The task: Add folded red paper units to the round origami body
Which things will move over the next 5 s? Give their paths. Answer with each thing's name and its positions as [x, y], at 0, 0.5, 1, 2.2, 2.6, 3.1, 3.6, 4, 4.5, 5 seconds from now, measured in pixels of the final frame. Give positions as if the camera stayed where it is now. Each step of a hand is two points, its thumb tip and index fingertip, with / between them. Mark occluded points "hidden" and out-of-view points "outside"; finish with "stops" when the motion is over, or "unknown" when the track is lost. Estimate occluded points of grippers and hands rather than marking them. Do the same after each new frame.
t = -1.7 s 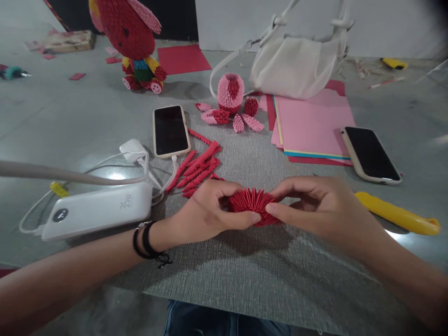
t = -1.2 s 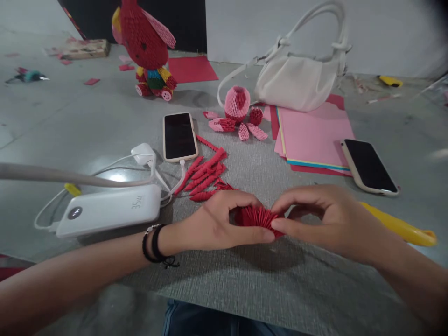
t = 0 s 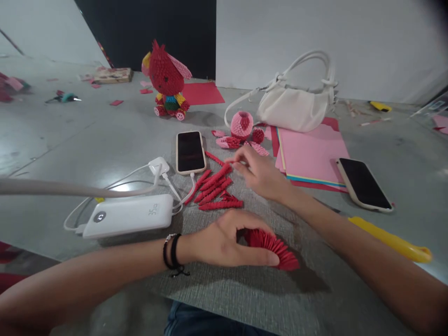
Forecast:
round red origami body: [272, 248] [269, 252] [270, 242] [261, 218] [263, 222] [261, 229] [265, 234] [264, 233] [264, 235] [264, 239]
folded red paper unit: [234, 164] [198, 148] [242, 160] [289, 212] [286, 213] [279, 224] [283, 229] [285, 227] [285, 230] [282, 236]
left hand: [287, 268]/[276, 255] [288, 275]/[275, 263] [281, 258]/[275, 247] [272, 223]/[267, 221] [274, 240]/[271, 225] [274, 243]/[263, 241] [279, 249]/[269, 243] [279, 247]/[269, 240] [276, 252]/[269, 246] [276, 257]/[269, 250]
right hand: [234, 163]/[234, 166] [202, 147]/[200, 150] [241, 162]/[252, 163] [286, 212]/[286, 208] [284, 215]/[283, 206] [277, 229]/[275, 220] [282, 230]/[277, 225] [283, 226]/[279, 224] [283, 231]/[281, 228] [281, 237]/[277, 235]

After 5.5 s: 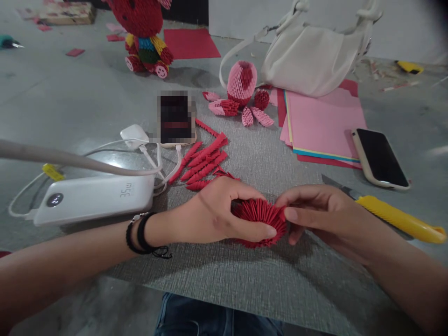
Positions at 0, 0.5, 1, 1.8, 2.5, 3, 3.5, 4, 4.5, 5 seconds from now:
round red origami body: [260, 220] [260, 219] [260, 210] [262, 204] [263, 198] [262, 203] [266, 199] [263, 205] [266, 209] [268, 208]
left hand: [278, 239]/[265, 232] [281, 235]/[265, 229] [273, 227]/[268, 219] [272, 218]/[271, 198] [270, 216]/[266, 195] [268, 219]/[262, 200] [273, 214]/[268, 193] [262, 211]/[275, 193] [262, 206]/[270, 200] [262, 205]/[271, 200]
right hand: [280, 216]/[275, 210] [281, 214]/[276, 209] [276, 211]/[276, 203] [275, 210]/[275, 204] [270, 209]/[269, 195] [265, 211]/[272, 193] [271, 209]/[271, 198] [266, 210]/[266, 207] [265, 211]/[259, 205] [263, 208]/[255, 203]

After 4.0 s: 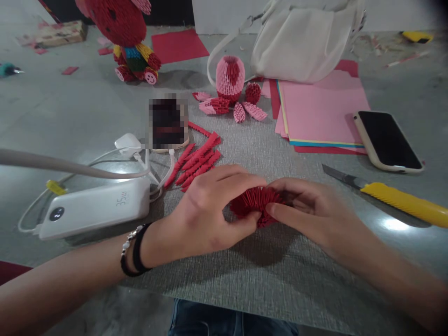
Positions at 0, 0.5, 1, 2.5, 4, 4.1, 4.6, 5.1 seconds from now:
left hand: [257, 210]/[268, 190] [256, 205]/[263, 198] [256, 204]/[264, 197] [253, 200]/[261, 206] [263, 213]/[267, 187] [259, 209]/[265, 189] [269, 217]/[263, 195] [267, 216]/[262, 196]
right hand: [261, 208]/[261, 205] [260, 210]/[254, 204] [257, 207]/[250, 202] [253, 203]/[250, 200] [268, 195]/[269, 197] [267, 197]/[267, 196] [265, 201]/[264, 202] [262, 206]/[263, 206]

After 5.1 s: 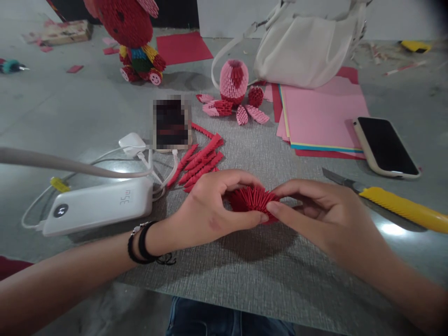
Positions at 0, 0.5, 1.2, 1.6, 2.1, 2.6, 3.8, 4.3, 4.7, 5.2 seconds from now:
round red origami body: [254, 203] [254, 203] [251, 185] [254, 194] [253, 192] [244, 190] [248, 174] [251, 179] [250, 182] [256, 185]
folded red paper unit: hidden hidden hidden hidden hidden hidden [286, 148] [286, 166] [285, 172] [286, 172]
left hand: [268, 217]/[264, 197] [268, 215]/[263, 193] [269, 190]/[252, 170] [267, 193]/[261, 186] [263, 186]/[258, 183] [259, 195]/[247, 181] [271, 182]/[254, 162] [268, 182]/[256, 166] [270, 183]/[254, 168] [273, 198]/[263, 175]
right hand: [264, 207]/[265, 207] [260, 206]/[260, 203] [272, 186]/[264, 186] [267, 181]/[257, 191] [265, 181]/[255, 185] [255, 204]/[254, 183] [292, 144]/[273, 150] [287, 164]/[284, 170] [284, 172]/[282, 169] [287, 171]/[283, 170]

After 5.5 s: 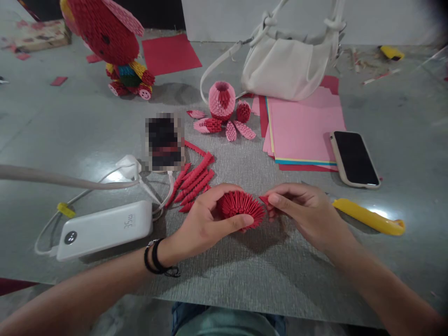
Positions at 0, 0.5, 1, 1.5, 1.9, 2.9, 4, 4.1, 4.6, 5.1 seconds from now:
round red origami body: [242, 210] [239, 207] [239, 207] [241, 208] [241, 210] [239, 209] [243, 213] [243, 217] [249, 242] [250, 246]
folded red paper unit: [265, 200] [265, 202] [264, 198] [265, 205] [264, 208] [255, 210] hidden hidden hidden hidden
left hand: [256, 221]/[246, 200] [255, 216]/[245, 197] [255, 216]/[244, 197] [254, 217]/[245, 197] [255, 224]/[249, 202] [252, 217]/[245, 195] [262, 229]/[251, 207] [266, 239]/[253, 216] [269, 262]/[259, 242] [275, 274]/[269, 250]
right hand: [265, 197]/[262, 203] [264, 197]/[266, 211] [265, 196]/[262, 200] [267, 204]/[264, 197] [265, 208]/[263, 200] [253, 209]/[255, 211] [254, 210]/[256, 213] [257, 216]/[261, 216] [218, 161]/[209, 161] [216, 188]/[216, 191]

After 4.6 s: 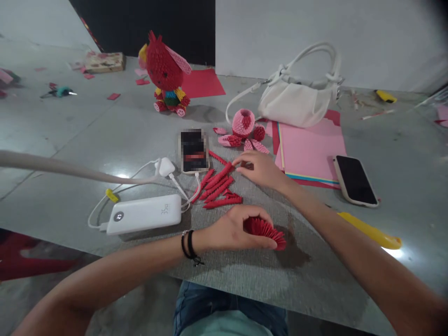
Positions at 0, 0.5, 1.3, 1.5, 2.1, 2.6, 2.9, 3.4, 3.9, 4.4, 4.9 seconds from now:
round red origami body: [265, 232] [266, 236] [257, 210] [257, 205] [259, 205] [260, 208] [260, 213] [261, 213] [258, 217] [257, 214] [257, 212]
folded red paper unit: [230, 194] [232, 192] [284, 197] [282, 197] [283, 198] [282, 200] [280, 206] [280, 208] [277, 213] [271, 213] [270, 211]
left hand: [282, 248]/[273, 234] [288, 255]/[282, 241] [272, 216]/[266, 208] [272, 216]/[267, 202] [271, 218]/[267, 200] [272, 214]/[268, 203] [274, 219]/[270, 209] [275, 224]/[271, 212] [274, 224]/[265, 224] [272, 221]/[266, 215] [272, 218]/[267, 212]
right hand: [239, 168]/[231, 168] [237, 189]/[237, 192] [281, 198]/[280, 193] [284, 195]/[285, 192] [284, 193]/[283, 191] [283, 199]/[283, 194] [280, 205]/[278, 200] [281, 205]/[278, 203] [276, 211]/[274, 208] [269, 210]/[270, 212] [270, 209]/[271, 212]

